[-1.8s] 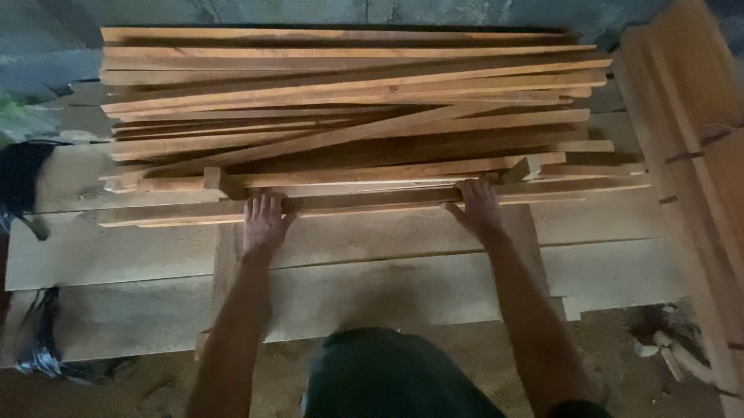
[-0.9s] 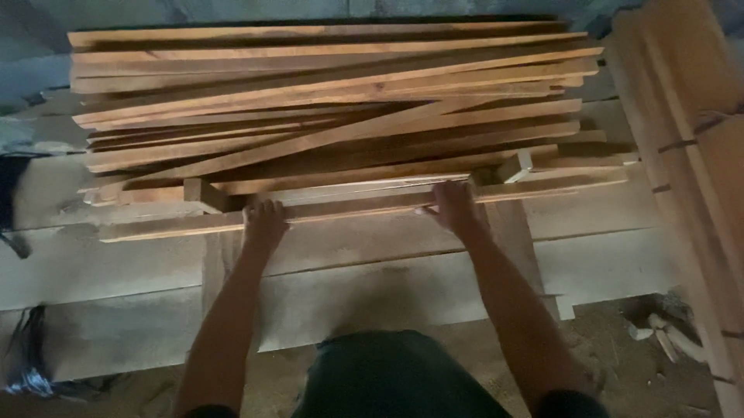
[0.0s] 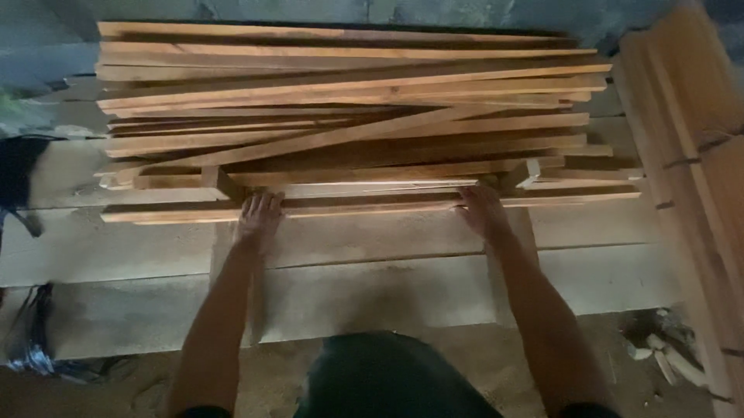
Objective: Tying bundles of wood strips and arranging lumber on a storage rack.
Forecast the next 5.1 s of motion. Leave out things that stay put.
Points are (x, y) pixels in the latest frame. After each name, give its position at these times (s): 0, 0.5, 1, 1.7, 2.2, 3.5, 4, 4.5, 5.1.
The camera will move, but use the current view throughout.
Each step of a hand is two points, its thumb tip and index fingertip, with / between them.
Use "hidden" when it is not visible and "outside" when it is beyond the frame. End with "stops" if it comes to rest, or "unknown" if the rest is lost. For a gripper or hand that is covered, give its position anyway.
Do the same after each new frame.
left hand: (284, 213)/(279, 196) (274, 218)/(271, 189) (275, 221)/(276, 214) (328, 222)/(318, 209) (320, 220)/(318, 202) (311, 222)/(297, 205) (304, 219)/(295, 205) (317, 226)/(298, 215) (320, 200)/(310, 207)
right hand: (459, 208)/(457, 189) (459, 203)/(459, 185) (458, 210)/(460, 200) (424, 214)/(440, 199) (431, 209)/(437, 192) (443, 209)/(449, 188) (438, 213)/(447, 200) (429, 217)/(446, 207) (438, 184)/(454, 202)

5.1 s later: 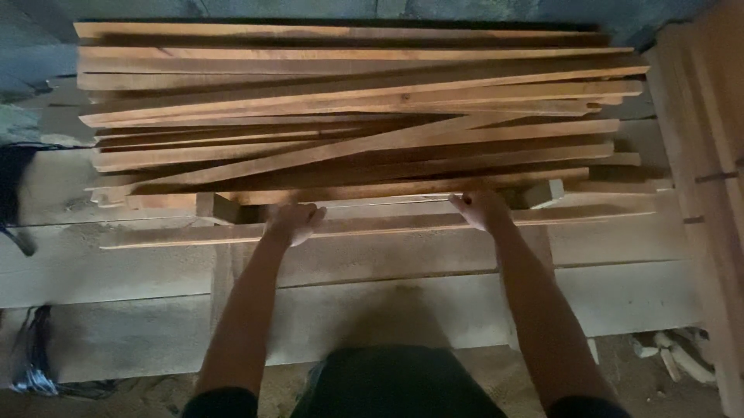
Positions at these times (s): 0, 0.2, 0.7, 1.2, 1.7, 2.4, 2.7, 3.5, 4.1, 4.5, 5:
long reddish-brown wood strip: (366, 91) (366, 91) (366, 91) (366, 91) (367, 67) (378, 82) (380, 112) (373, 225) (375, 254) (375, 253) (374, 239)
left hand: (323, 213)/(313, 219) (323, 214)/(316, 220) (321, 209)/(314, 218) (318, 187)/(314, 184) (285, 96)/(275, 78) (281, 110)/(263, 89) (270, 120)/(266, 113) (294, 233)/(263, 217) (296, 261)/(281, 243) (290, 261)/(287, 252) (288, 245)/(286, 235)
right hand: (451, 200)/(467, 218) (450, 200)/(466, 212) (455, 199)/(467, 209) (450, 170)/(461, 175) (457, 90)/(463, 61) (465, 94)/(467, 71) (479, 115)/(487, 107) (470, 222)/(484, 199) (448, 255)/(459, 233) (453, 253)/(463, 239) (454, 240)/(459, 225)

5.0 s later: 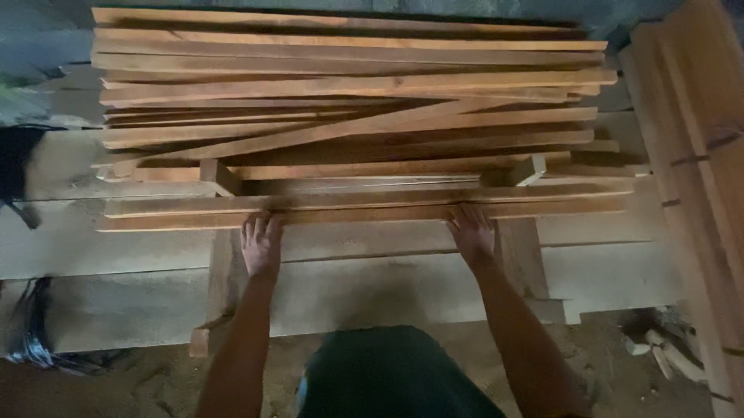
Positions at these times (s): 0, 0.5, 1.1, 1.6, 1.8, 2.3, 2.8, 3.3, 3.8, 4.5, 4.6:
left hand: (282, 227)/(280, 216) (285, 222)/(282, 209) (284, 215)/(279, 211) (279, 223)/(281, 215) (278, 220)/(281, 214) (301, 207)/(284, 188) (301, 203)/(291, 191) (305, 188)/(291, 194) (306, 156)/(300, 154) (310, 148)/(298, 121) (312, 140)/(293, 119)
right hand: (445, 220)/(450, 206) (442, 214)/(447, 200) (443, 213)/(445, 203) (440, 215)/(441, 204) (441, 212)/(441, 201) (436, 205)/(450, 176) (435, 203)/(445, 188) (434, 177)/(453, 191) (431, 150)/(440, 152) (417, 117)/(422, 101) (416, 113)/(422, 98)

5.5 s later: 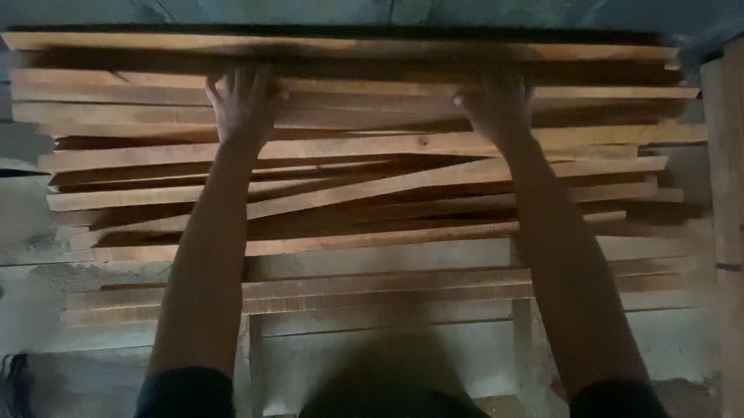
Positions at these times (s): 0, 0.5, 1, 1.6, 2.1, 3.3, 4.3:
long wood strip with dark-marked edge: (360, 87) (371, 119) (362, 145) (360, 132) (368, 146) (375, 297) (372, 300)
left hand: (287, 88)/(269, 74) (288, 126)/(270, 94) (287, 137)/(262, 113) (285, 140)/(263, 120) (288, 144)/(274, 133) (302, 301)/(270, 280) (289, 307)/(285, 293)
right hand: (460, 96)/(469, 87) (463, 141)/(494, 105) (459, 139)/(478, 125) (457, 141)/(481, 121) (470, 153)/(479, 145) (479, 293)/(504, 265) (482, 297)/(489, 276)

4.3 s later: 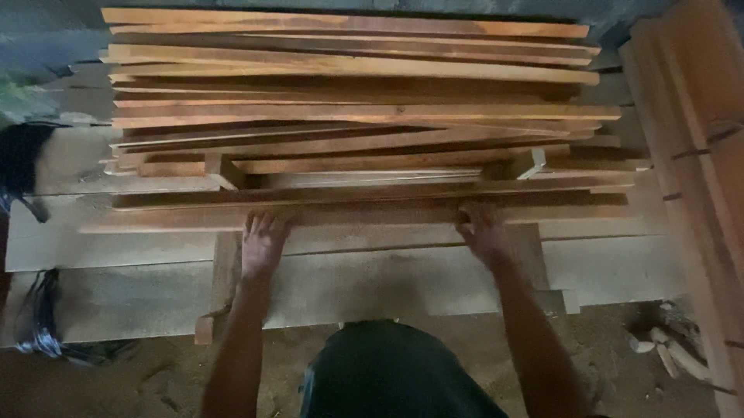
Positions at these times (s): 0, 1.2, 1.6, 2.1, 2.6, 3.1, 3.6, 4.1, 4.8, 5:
left hand: (291, 232)/(288, 215) (293, 226)/(289, 217) (302, 229)/(285, 214) (290, 226)/(287, 200) (315, 226)/(298, 199) (318, 225)/(298, 200) (311, 226)/(302, 209) (313, 219)/(307, 203) (307, 240)/(301, 228) (303, 237)/(302, 229)
right hand: (456, 224)/(460, 206) (449, 218)/(456, 201) (448, 229)/(460, 205) (453, 220)/(460, 196) (434, 223)/(444, 189) (433, 225)/(444, 192) (431, 221)/(439, 194) (441, 215)/(443, 200) (434, 233)/(436, 213) (436, 231)/(434, 214)

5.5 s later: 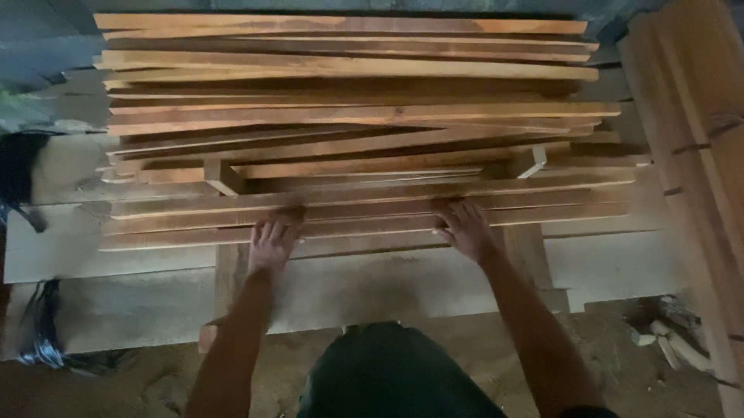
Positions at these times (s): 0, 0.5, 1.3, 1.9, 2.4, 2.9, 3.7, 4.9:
thin pale wood strip: (346, 98) (346, 98) (346, 98) (346, 98) (346, 98) (346, 98) (346, 98) (327, 101)
left hand: (299, 234)/(296, 227) (300, 238)/(299, 227) (303, 236)/(304, 215) (339, 227)/(340, 203) (328, 212)/(319, 187) (325, 208)/(320, 196) (304, 143)/(293, 132) (286, 111)/(271, 107)
right hand: (441, 231)/(438, 213) (440, 232)/(441, 215) (442, 227)/(446, 208) (417, 230)/(419, 184) (414, 204)/(427, 189) (416, 186)/(426, 190) (413, 129)/(420, 106) (407, 109)/(420, 96)

